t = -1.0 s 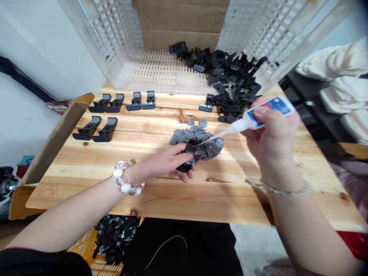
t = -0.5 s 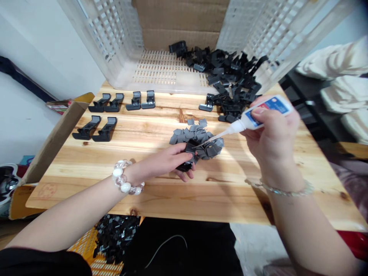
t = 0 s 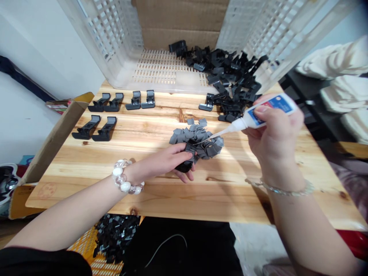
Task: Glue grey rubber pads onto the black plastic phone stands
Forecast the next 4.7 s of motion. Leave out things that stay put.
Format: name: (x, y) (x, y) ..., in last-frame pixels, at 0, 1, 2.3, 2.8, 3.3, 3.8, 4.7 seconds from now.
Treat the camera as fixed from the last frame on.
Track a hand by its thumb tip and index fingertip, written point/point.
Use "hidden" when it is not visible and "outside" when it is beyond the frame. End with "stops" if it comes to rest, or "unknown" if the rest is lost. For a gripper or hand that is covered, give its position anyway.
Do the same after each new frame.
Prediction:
white glue bottle with blue label: (263, 113) (219, 124) (213, 130) stops
black plastic phone stand: (187, 159) (183, 139) (187, 152) stops
left hand: (196, 154)/(194, 160) (189, 136)/(193, 139) (192, 148)/(198, 153) (192, 151)/(198, 155) (194, 151)/(196, 153) (196, 155)/(197, 153) (195, 147)/(195, 149)
right hand: (254, 102)/(258, 109) (210, 135)/(216, 123) (195, 136)/(201, 137) (194, 138)/(200, 138) (194, 139)/(200, 135) (193, 140)/(204, 134) (191, 141)/(202, 136)

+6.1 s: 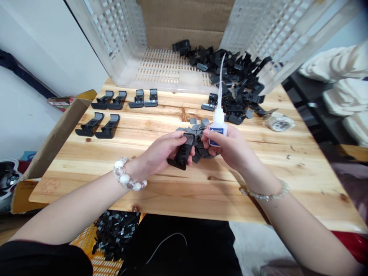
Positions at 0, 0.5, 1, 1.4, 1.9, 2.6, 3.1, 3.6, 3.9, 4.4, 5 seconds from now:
white glue bottle with blue label: (217, 130) (221, 128) (259, 111) (263, 109) (229, 118) (223, 129) (239, 118) (235, 120) (240, 119) (248, 120) (230, 130)
black plastic phone stand: (181, 153) (135, 107) (129, 117) (125, 124) stops
black plastic phone stand: (209, 103) (209, 103) (209, 103) (211, 100) (194, 99) (190, 136) (194, 137) (193, 134) (196, 138) (201, 149) (192, 134)
grey rubber pad: (189, 138) (163, 128) (143, 120) (130, 114) stops
grey rubber pad: hidden hidden hidden hidden hidden hidden hidden (211, 135) (215, 132) (215, 136) (206, 141)
left hand: (190, 138)/(193, 142) (143, 110)/(137, 103) (148, 118)/(142, 107) (212, 106)/(207, 99) (195, 98)/(195, 93) (194, 134)/(202, 131) (197, 131)/(196, 134) (188, 137)/(198, 121) (203, 142)/(205, 114) (210, 153)/(208, 154) (208, 143)/(205, 138)
right hand: (202, 131)/(207, 133) (205, 129)/(208, 131) (242, 106)/(246, 111) (250, 105)/(252, 111) (216, 126)/(222, 121) (212, 142)/(216, 133) (216, 132)/(225, 123) (213, 134)/(221, 126) (218, 132)/(226, 124) (219, 134)/(228, 125) (206, 143)/(215, 132)

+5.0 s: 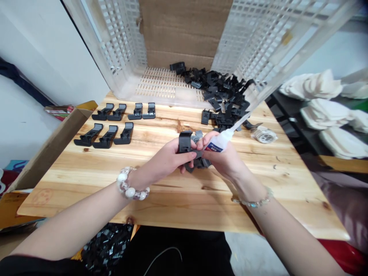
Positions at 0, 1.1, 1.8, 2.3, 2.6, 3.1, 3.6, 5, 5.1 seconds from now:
white glue bottle with blue label: (219, 143) (213, 142) (214, 140) (215, 140) (213, 141) (208, 144) (219, 135) (246, 126) (247, 128)
grey rubber pad: (199, 153) (195, 149) (193, 149) (194, 149) (194, 150) (195, 143) hidden hidden hidden
left hand: (201, 154)/(198, 149) (201, 153)/(196, 149) (198, 160)/(203, 142) (199, 158)/(205, 140) (199, 158)/(203, 140) (196, 148)/(200, 143) (192, 142)/(195, 147) (192, 147)/(194, 151) (193, 149)/(194, 153)
right hand: (198, 154)/(206, 144) (197, 152)/(203, 146) (195, 147)/(204, 143) (195, 147)/(205, 143) (194, 148)/(204, 143) (191, 150)/(201, 145) (213, 128)/(215, 131) (242, 120)/(251, 131) (242, 122)/(251, 130)

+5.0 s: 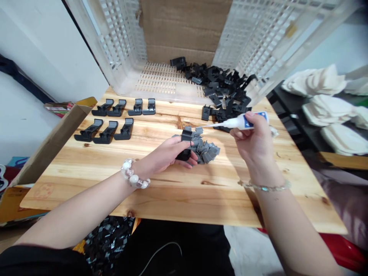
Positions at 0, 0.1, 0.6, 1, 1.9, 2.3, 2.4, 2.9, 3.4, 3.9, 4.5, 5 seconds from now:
white glue bottle with blue label: (247, 121) (248, 123) (251, 124) (251, 124) (254, 124) (254, 124) (255, 124) (239, 117) (217, 137) (230, 129) (242, 124) (252, 121)
black plastic phone stand: (185, 146) (186, 146) (188, 156) (189, 157) (188, 159) (188, 159) (188, 159) (191, 145) (193, 144) (194, 142) (196, 140) (192, 137)
left hand: (193, 142)/(194, 146) (193, 144)/(195, 148) (197, 156)/(198, 160) (199, 158)/(198, 161) (199, 158)/(197, 162) (200, 158)/(196, 162) (199, 158)/(197, 162) (198, 144)/(199, 149) (197, 143)/(198, 147) (196, 141)/(199, 138) (197, 142)/(201, 138) (194, 140)/(197, 135)
right hand: (243, 115)/(252, 126) (243, 117)/(252, 125) (243, 121)/(250, 123) (242, 122)/(247, 123) (242, 121)/(250, 122) (242, 122)/(249, 121) (243, 122)/(250, 121) (237, 119)/(240, 117) (197, 144)/(204, 142) (208, 133)/(213, 133) (223, 122)/(226, 125) (228, 119)/(231, 123)

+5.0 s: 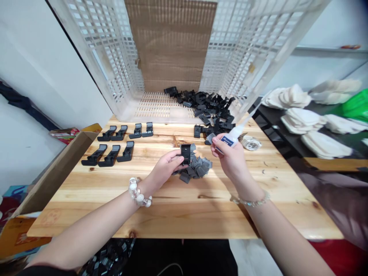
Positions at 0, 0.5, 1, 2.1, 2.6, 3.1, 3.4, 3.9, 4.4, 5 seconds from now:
white glue bottle with blue label: (230, 139) (226, 140) (223, 143) (206, 153) (204, 156) (205, 154) (204, 156) (208, 152) (208, 150) (209, 148)
black plastic phone stand: (185, 155) (188, 157) (185, 158) (188, 167) stops
grey rubber pad: (210, 138) (207, 140) (204, 144) (190, 158) (189, 157) (190, 157) (189, 157) (190, 156) (191, 157) (189, 160)
left hand: (187, 157)/(190, 152) (188, 158)/(191, 154) (186, 158)/(190, 155) (189, 165)/(192, 167) stops
right hand: (212, 139)/(215, 141) (209, 141)/(213, 143) (205, 143)/(209, 145) (192, 158)/(196, 157) (192, 158)/(192, 155) (192, 158)/(193, 155) (193, 157)/(195, 157) (192, 156)/(196, 152) (192, 157)/(198, 152) (193, 154)/(199, 154)

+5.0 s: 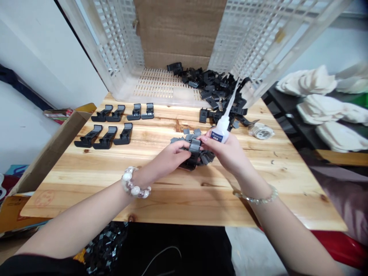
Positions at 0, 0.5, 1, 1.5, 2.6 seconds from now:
white glue bottle with blue label: (220, 133) (215, 135) (214, 135) (213, 136) (215, 134)
black plastic phone stand: (193, 154) (189, 161) (187, 162) (186, 162) (166, 139)
grey rubber pad: (195, 146) (191, 148) (191, 149) (190, 149) (168, 126)
left hand: (194, 153)/(198, 152) (196, 152)/(201, 152) (196, 148)/(199, 154) (196, 148)/(198, 153) (170, 127)/(172, 131)

